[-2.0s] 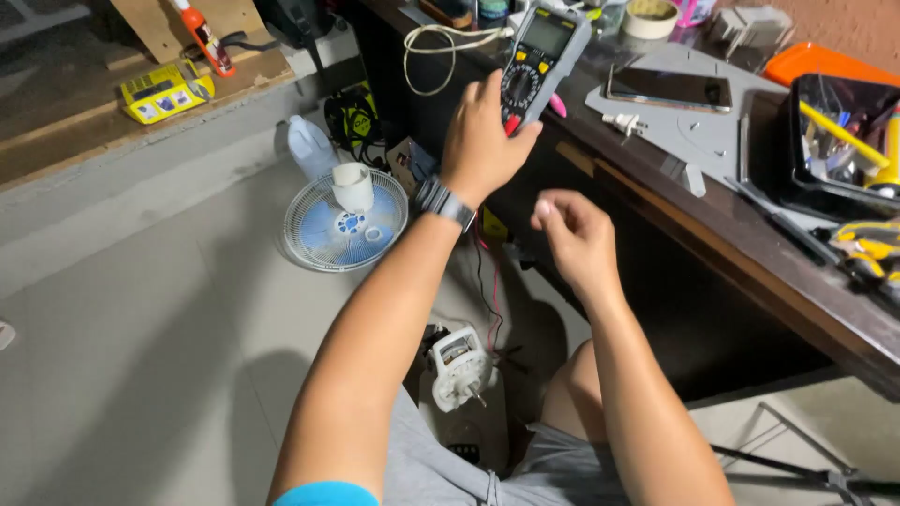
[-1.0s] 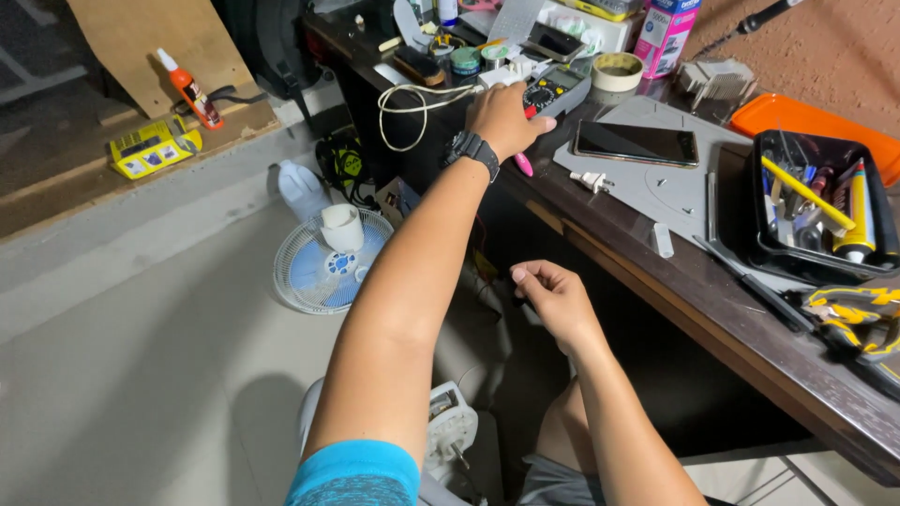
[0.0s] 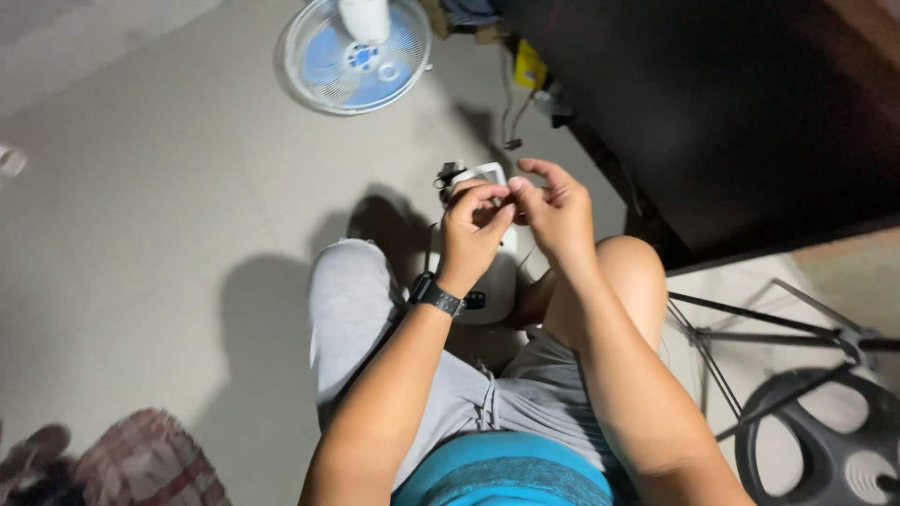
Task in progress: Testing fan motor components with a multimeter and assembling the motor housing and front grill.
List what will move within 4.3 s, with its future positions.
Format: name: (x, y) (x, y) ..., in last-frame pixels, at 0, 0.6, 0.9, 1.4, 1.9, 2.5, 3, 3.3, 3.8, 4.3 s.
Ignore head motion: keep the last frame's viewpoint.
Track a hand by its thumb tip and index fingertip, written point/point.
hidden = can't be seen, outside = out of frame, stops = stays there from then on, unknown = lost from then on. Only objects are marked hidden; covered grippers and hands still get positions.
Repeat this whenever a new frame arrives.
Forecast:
black-handled screwdriver: outside outside outside outside outside (508, 236) (442, 253) (444, 242) (491, 234) (548, 224)
white fan body with motor: (485, 253) (485, 253) (485, 253) (485, 253) (485, 253) (485, 253) (485, 253) (485, 253) (485, 253) (500, 215)
left hand: (514, 207)/(508, 193) (533, 208)/(532, 202) (527, 206)/(522, 202) (528, 202)/(531, 192) (513, 172)/(521, 163) (468, 180)/(471, 176) (424, 192)/(423, 184) (419, 190)/(419, 182) (460, 188)/(459, 181) (485, 198)/(461, 179)
right hand: (519, 183)/(526, 164) (559, 193)/(552, 167) outside (863, 33)/(887, 33) outside (528, 236)/(518, 218) (464, 249)/(461, 232) (452, 245)/(451, 228) (488, 240)/(485, 225) (536, 231)/(536, 219)

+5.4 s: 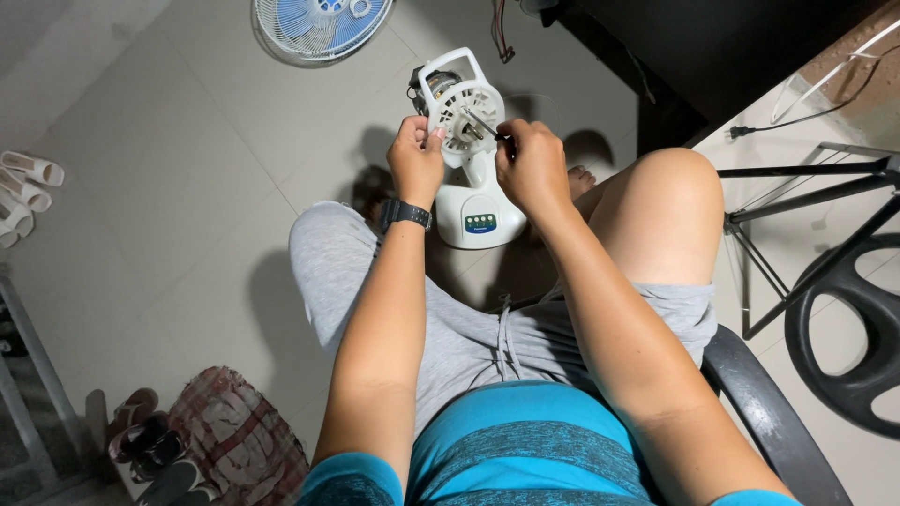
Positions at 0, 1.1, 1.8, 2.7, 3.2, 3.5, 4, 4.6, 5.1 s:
white fan body with motor: (472, 148) (464, 150) (461, 153) (451, 157) (448, 155) (449, 151) (455, 152) stops
left hand: (439, 131)/(432, 130) (446, 135)/(440, 132) (445, 136)/(439, 132) (442, 135)/(436, 131) (453, 140)/(445, 132) (455, 143)/(444, 134) (444, 136)/(438, 131) stops
right hand: (505, 145)/(501, 133) (504, 146)/(500, 135) (499, 139)/(503, 134) (499, 132)/(505, 155) (498, 146)/(499, 137) (494, 143)/(493, 134) stops

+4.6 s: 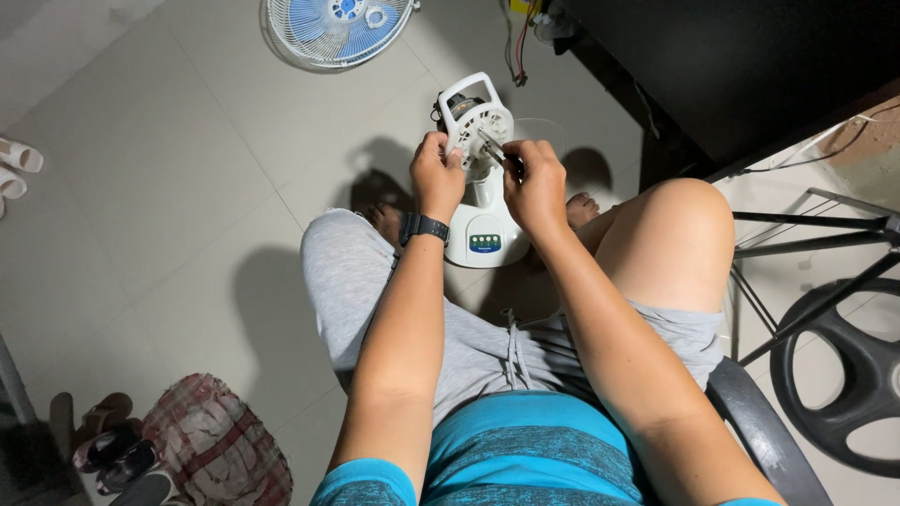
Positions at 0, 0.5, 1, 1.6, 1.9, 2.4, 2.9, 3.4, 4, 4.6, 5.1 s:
right hand: (508, 164)/(505, 149) (506, 161)/(504, 149) (510, 157)/(507, 147) (509, 157)/(507, 149) (509, 158)/(506, 149) (508, 161)/(506, 150) (503, 163)/(513, 152) (509, 152)/(520, 163) (507, 157)/(520, 160) (514, 149)/(524, 171) (513, 149)/(521, 172)

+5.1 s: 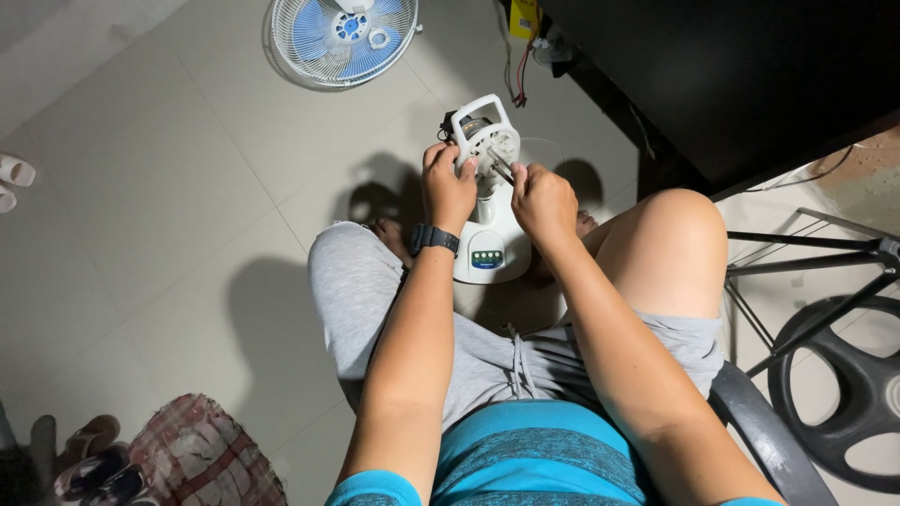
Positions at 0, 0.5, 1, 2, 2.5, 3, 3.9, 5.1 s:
black-handled screwdriver: (508, 167) (512, 174) (509, 175) (505, 171) (500, 170) (501, 161) (502, 144) (503, 136)
white fan body with motor: (488, 186) (488, 185) (487, 184) (486, 186) (484, 185) (487, 180) (466, 167) (452, 157)
left hand: (474, 161)/(460, 152) (474, 161)/(462, 153) (474, 161)/(460, 153) (473, 163)/(460, 155) (469, 164)/(456, 155) (450, 202)/(451, 184) (465, 195)/(458, 182) (456, 184)/(440, 176)
right hand: (519, 167)/(526, 190) (507, 180)/(524, 173) (507, 182)/(517, 179) (511, 166)/(522, 182) (503, 172)/(511, 184) (548, 169)/(538, 168) (467, 169)/(476, 144) (481, 136)/(487, 118)

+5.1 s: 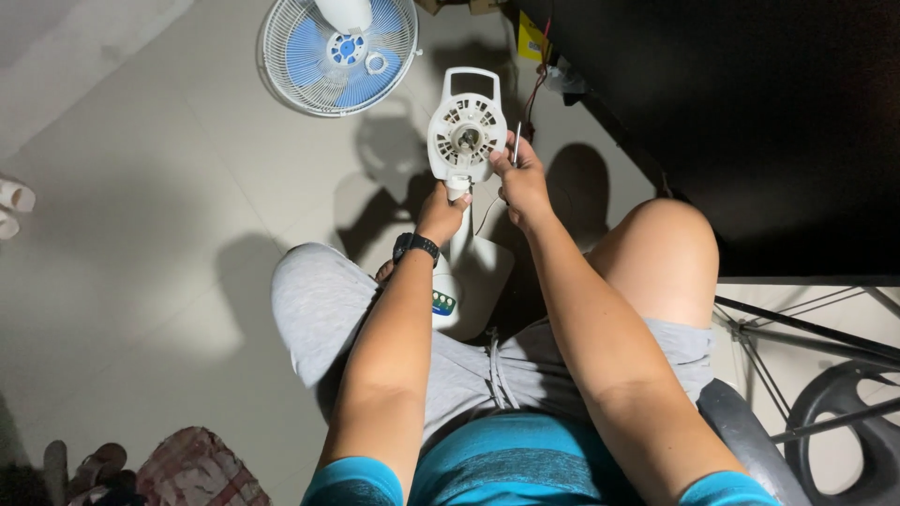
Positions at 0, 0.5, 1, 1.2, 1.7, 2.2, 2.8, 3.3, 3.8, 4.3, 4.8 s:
black-handled screwdriver: (516, 152) (503, 146) (507, 145) (506, 144) (506, 142) (505, 142) (507, 142) (497, 167) (492, 179) (481, 193) (501, 202)
white fan body with motor: (464, 171) (451, 166) (453, 165) (452, 164) (452, 162) (454, 161) (454, 161) (451, 163) (461, 164) (450, 181) (476, 190)
left hand: (467, 198)/(452, 189) (457, 196)/(440, 191) (459, 195)/(446, 194) (457, 194)/(444, 193) (460, 193)/(445, 192) (459, 193)/(443, 190) (459, 192)/(446, 191) (453, 193)/(443, 193) (472, 195)/(459, 196) (464, 214)/(455, 215) (482, 217)/(472, 215)
right hand: (494, 152)/(501, 134) (484, 145)/(482, 135) (488, 142)/(484, 134) (486, 142)/(483, 134) (484, 142)/(484, 134) (484, 141)/(484, 132) (486, 142)/(485, 133) (484, 160)/(475, 164) (473, 194)/(468, 175) (467, 205)/(461, 196) (490, 204)/(485, 183)

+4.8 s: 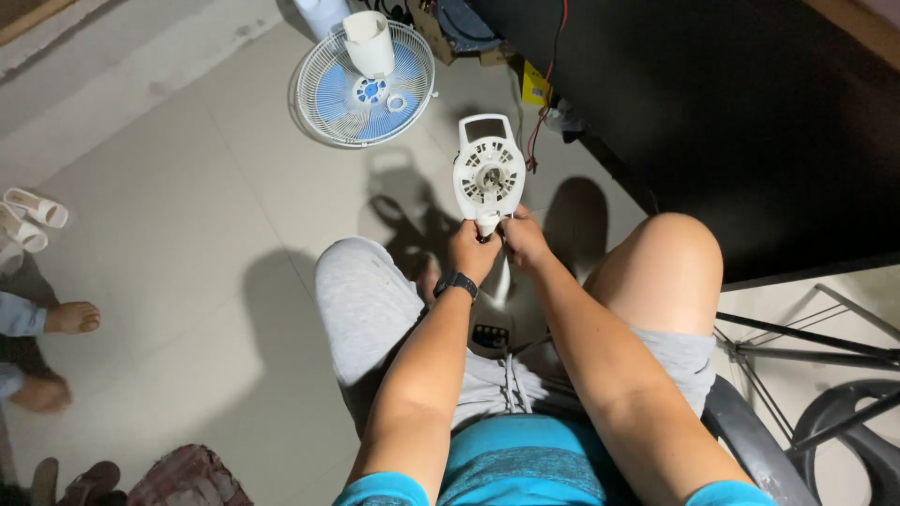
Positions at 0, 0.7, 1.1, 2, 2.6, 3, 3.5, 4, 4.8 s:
black-handled screwdriver: (512, 219) (511, 225) (508, 242) outside outside outside (588, 176) (550, 169) (540, 175)
white fan body with motor: (488, 208) (488, 216) (473, 228) (475, 211) (470, 211) (465, 219) (493, 201) stops
left hand: (494, 234)/(484, 231) (488, 251)/(464, 213) (500, 246)/(483, 238) (494, 246)/(487, 240) (487, 248)/(480, 240) (483, 254)/(477, 248) (504, 230)/(501, 220) (506, 237)/(506, 228) (502, 242)/(503, 232)
right hand: (501, 221)/(497, 202) (502, 225)/(496, 212) (505, 238)/(505, 233) outside outside outside (556, 183)/(553, 179) (529, 172)/(527, 169) (523, 175)/(523, 171)

